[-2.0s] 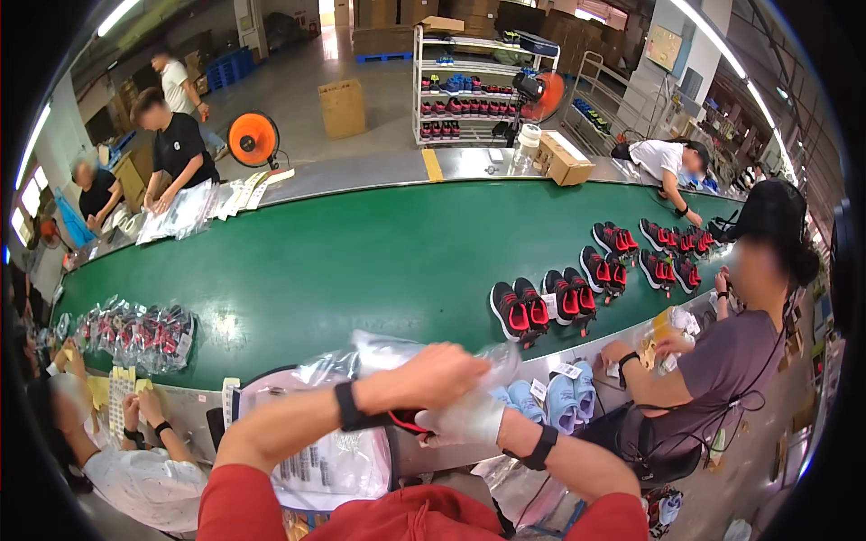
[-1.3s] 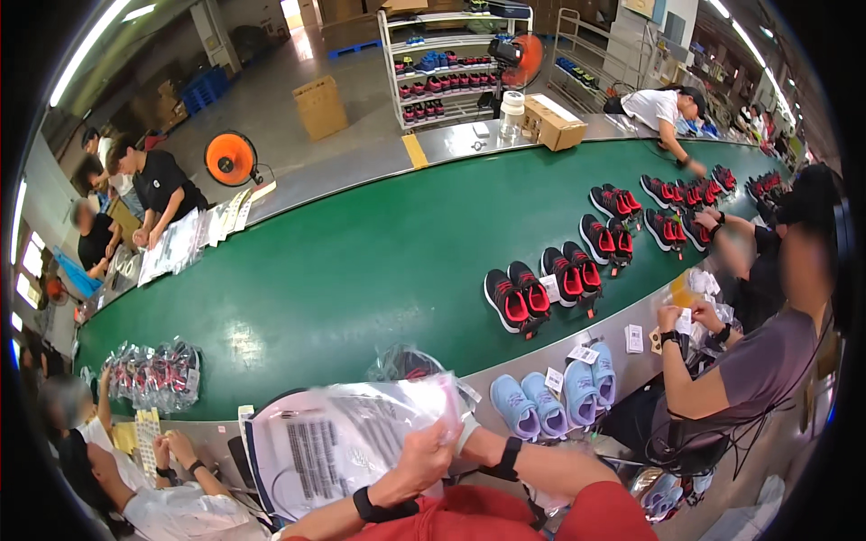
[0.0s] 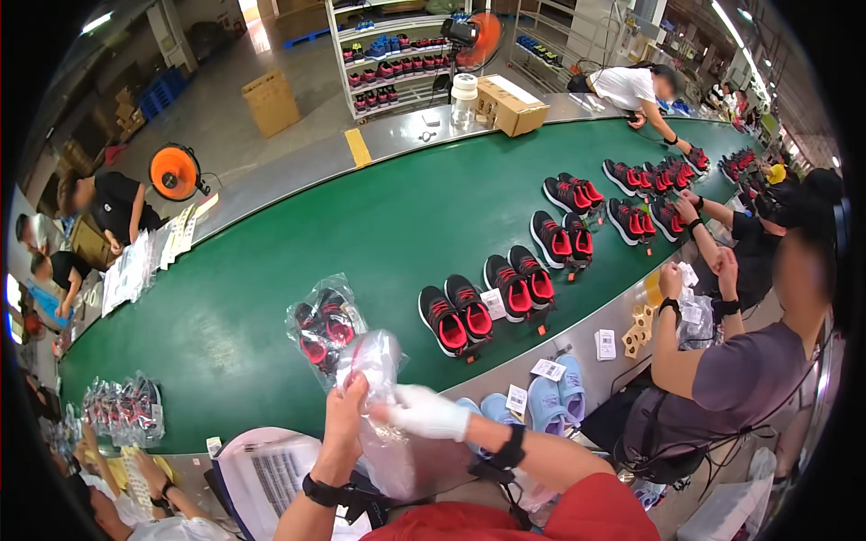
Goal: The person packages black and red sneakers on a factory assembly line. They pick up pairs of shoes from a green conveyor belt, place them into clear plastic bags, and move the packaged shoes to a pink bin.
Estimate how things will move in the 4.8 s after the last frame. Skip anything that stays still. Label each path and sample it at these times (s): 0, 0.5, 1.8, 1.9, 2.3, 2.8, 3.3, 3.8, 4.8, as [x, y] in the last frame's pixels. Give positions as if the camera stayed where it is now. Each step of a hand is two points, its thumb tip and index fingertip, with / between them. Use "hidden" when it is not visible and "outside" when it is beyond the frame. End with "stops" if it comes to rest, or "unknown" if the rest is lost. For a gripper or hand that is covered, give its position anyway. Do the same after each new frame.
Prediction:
black and red sneaker pair: [455, 315] [455, 315] [488, 318] [477, 371] [450, 447] [418, 428] [366, 324] [337, 336] [337, 336]
clear plastic bag: [376, 406] [435, 415] [397, 387] [395, 392] [418, 367] [428, 425] [365, 323] [341, 332] [341, 332]
clear plastic bag: hidden hidden hidden hidden hidden hidden [355, 416] [403, 419] [407, 389]
left hand: [357, 377]/[365, 374] [440, 452]/[446, 445] [376, 375]/[376, 366] [385, 373]/[386, 364] [462, 373]/[463, 367] [443, 481]/[449, 473] [358, 411]/[357, 409] [342, 377]/[348, 373] [353, 376]/[354, 385]
right hand: [381, 408]/[384, 400] [426, 449]/[426, 434] [547, 337]/[516, 325] [541, 393]/[519, 368] [448, 485]/[462, 468] [410, 445]/[419, 429] [360, 383]/[364, 361] [475, 388]/[478, 378] [465, 353]/[466, 335]

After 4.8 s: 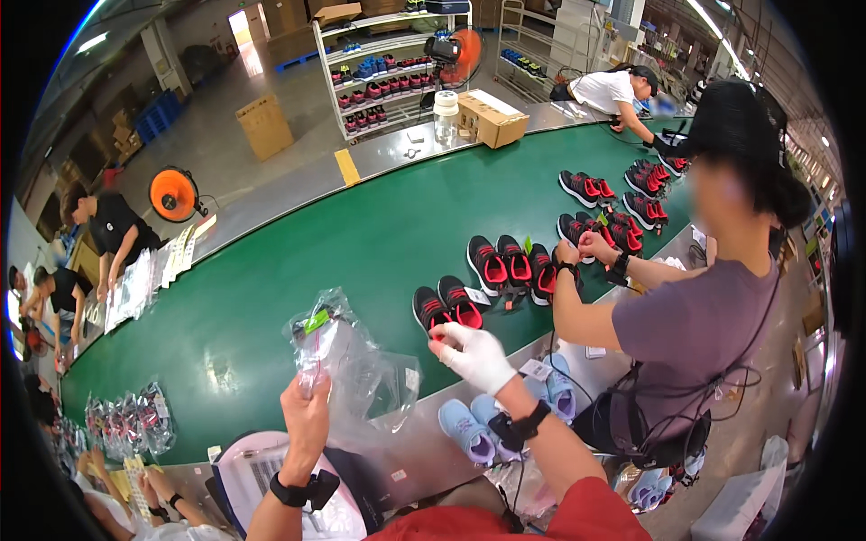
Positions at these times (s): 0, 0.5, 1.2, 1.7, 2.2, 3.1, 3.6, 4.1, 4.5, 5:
black and red sneaker pair: [448, 308] [450, 302] [421, 448] [408, 387] [427, 352] [338, 327] stops
black and red sneaker pair: [498, 264] [498, 264] [498, 264] [498, 264] [498, 264] [498, 264] [498, 264] [467, 270] [460, 283] [446, 394]
clear plastic bag: [363, 385] [371, 373] [417, 360] [410, 375] [429, 346] [344, 325] stops
clear plastic bag: hidden hidden hidden [375, 424] [385, 380] [412, 384] [431, 395] [374, 380] [381, 395] [402, 336]
left hand: [324, 377]/[326, 386] [340, 359]/[344, 359] [433, 364]/[435, 365] [416, 458]/[409, 458] [425, 447]/[422, 443] [364, 372]/[370, 376] [438, 500]/[445, 494] [356, 364]/[356, 369] [359, 359]/[361, 366] [408, 360]/[411, 361]
right hand: [428, 359]/[432, 342] [459, 328]/[467, 323] [420, 501]/[436, 480] [408, 436]/[416, 431] [398, 403]/[399, 390] [485, 396]/[495, 390] [427, 411]/[429, 405] [457, 311]/[465, 292] [451, 316]/[461, 307] [459, 424]/[468, 411]

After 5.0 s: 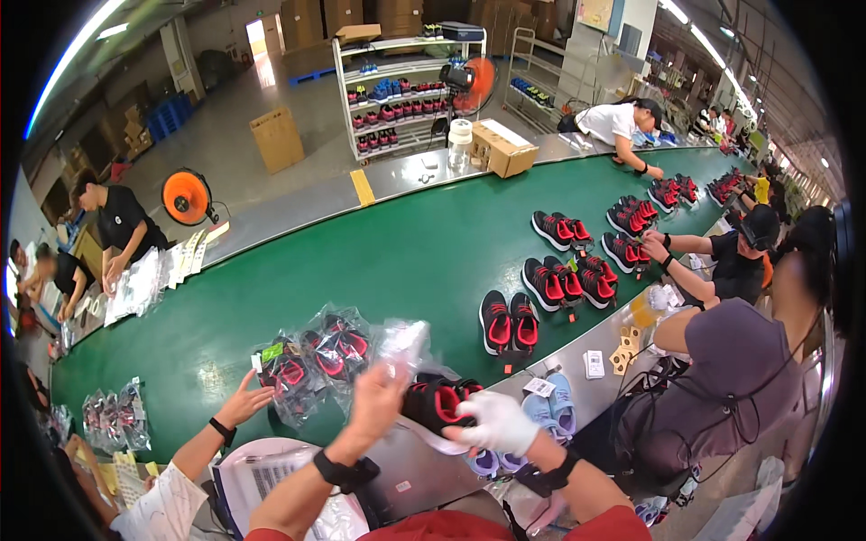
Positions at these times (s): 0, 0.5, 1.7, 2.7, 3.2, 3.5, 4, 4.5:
black and red sneaker pair: [440, 406] [429, 449] [364, 315] stops
black and red sneaker pair: [509, 325] [509, 325] [509, 325] [509, 325] [475, 336] [484, 338] [427, 440] [381, 427]
clear plastic bag: [399, 354] [424, 412] [365, 314] stops
clear plastic bag: hidden hidden [368, 393] [343, 382] [362, 401] [379, 386] [399, 330] [367, 399]
left hand: [407, 374]/[409, 375] [466, 439]/[461, 437] [355, 357]/[358, 355] [334, 368]/[336, 373] [360, 366]/[362, 371] [366, 353]/[369, 353] [405, 332]/[401, 337] [387, 463]/[387, 458]
right hand: [450, 433]/[459, 423] [407, 486]/[410, 467] [445, 395]/[448, 395] [441, 373]/[444, 361] [458, 366]/[468, 359] [544, 350]/[510, 341] [419, 501]/[433, 486] [393, 466]/[408, 451]

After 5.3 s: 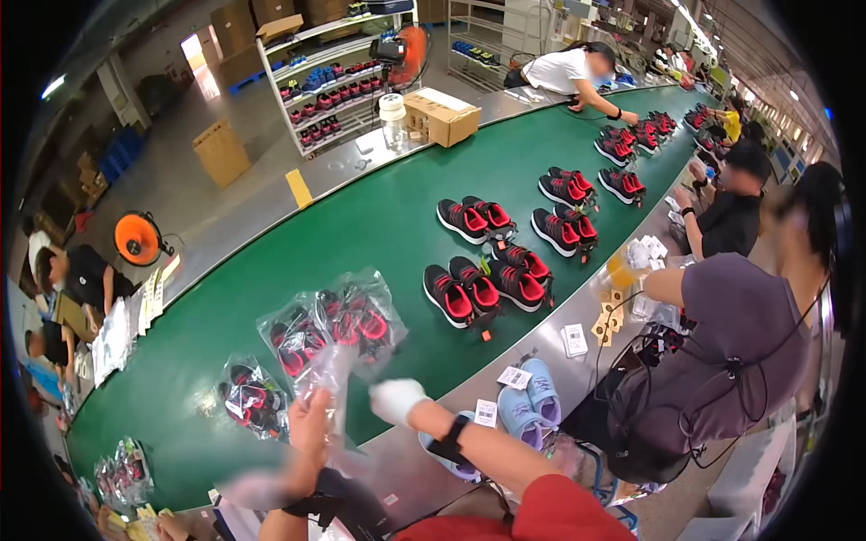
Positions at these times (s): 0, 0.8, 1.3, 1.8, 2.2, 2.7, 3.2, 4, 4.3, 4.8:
black and red sneaker pair: [460, 291] [460, 291] [460, 291] [399, 333] [400, 340] [369, 464] [330, 460] [312, 359] stops
clear plastic bag: [329, 399] [401, 448] [284, 464] [305, 427] [309, 420] [305, 424] [311, 471] [316, 367] stops
clear plastic bag: hidden hidden hidden hidden hidden hidden hidden [294, 432] [338, 453] [384, 491]
left hand: [334, 394]/[337, 402] [436, 502]/[444, 489] [262, 452]/[265, 453] [277, 428]/[280, 426] [278, 413]/[282, 411] [338, 438]/[337, 434] [343, 524]/[344, 517] [295, 423]/[303, 426] [300, 425]/[310, 429] outside/[419, 540]
right hand: [373, 398]/[378, 394] [391, 473]/[385, 458] [324, 494]/[327, 487] [383, 385]/[395, 363] [402, 363]/[403, 364] [349, 518]/[362, 505] [332, 503]/[350, 497] [334, 425]/[340, 420] [371, 452]/[378, 446] [376, 485]/[371, 473]

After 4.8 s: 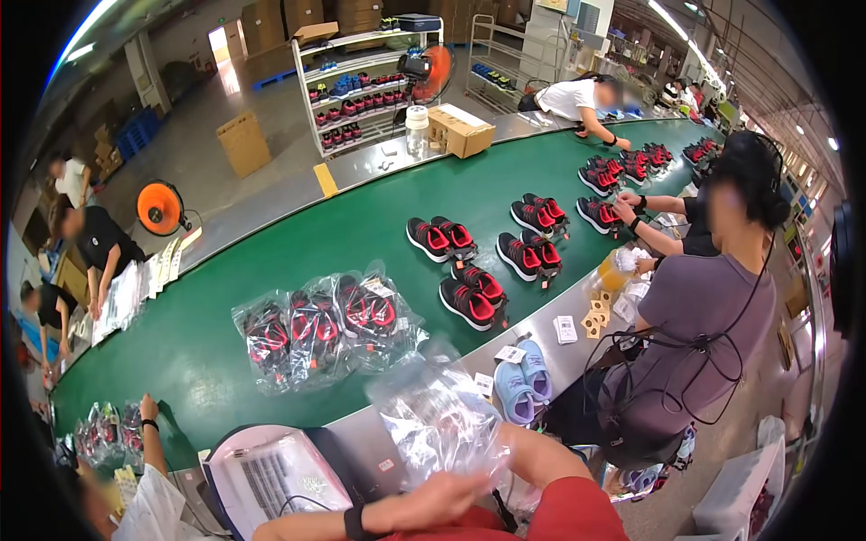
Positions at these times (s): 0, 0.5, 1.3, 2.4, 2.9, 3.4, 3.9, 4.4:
black and red sneaker pair: [472, 295] [472, 295] [466, 299] [430, 430] [409, 368] [411, 298] [402, 307] [402, 307]
clear plastic bag: [436, 417] [365, 382] [371, 374] [432, 383] [412, 379] [402, 315] stops
clear plastic bag: hidden hidden hidden hidden hidden hidden [424, 359] [471, 398]
left hand: [465, 471]/[472, 465] [347, 357]/[347, 363] [347, 354]/[350, 363] [449, 418]/[449, 411] [447, 423]/[442, 423] [431, 365]/[424, 369] [370, 345]/[375, 351] [492, 457]/[499, 453]
right hand: [421, 420]/[415, 409] [434, 356]/[432, 347] [474, 334]/[480, 322] [424, 456]/[433, 441] [416, 409]/[416, 408] [406, 365]/[403, 356] [459, 347]/[460, 341] [439, 384]/[429, 370]

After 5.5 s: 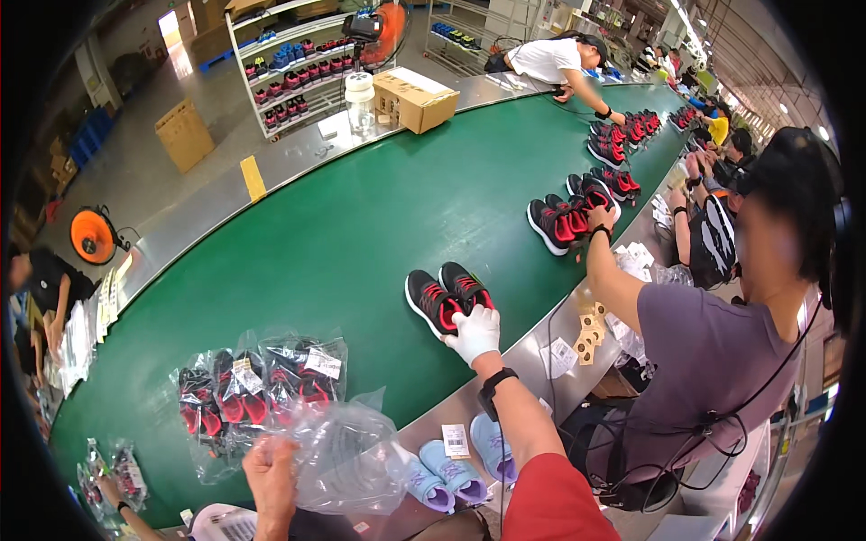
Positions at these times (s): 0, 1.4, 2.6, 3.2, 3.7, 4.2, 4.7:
black and red sneaker pair: [449, 298] [336, 485] [332, 372] stops
black and red sneaker pair: [558, 223] [558, 223] [558, 223] [558, 223] [558, 223] [341, 306] [297, 365]
clear plastic bag: [345, 456] [329, 484] [347, 351] stops
clear plastic bag: hidden hidden [359, 450] [446, 476] [305, 440] [297, 474] [268, 462]
left hand: [282, 439]/[292, 449] [365, 531]/[369, 525] [320, 435]/[333, 443] outside/[439, 538] [250, 447]/[253, 443] [231, 454]/[237, 451] [208, 434]/[219, 439]
right hand: [447, 336]/[463, 324] [355, 498]/[354, 490] [387, 458]/[388, 457] [381, 448]/[373, 435] [339, 409]/[339, 391] [337, 344]/[332, 323] [327, 420]/[335, 412]

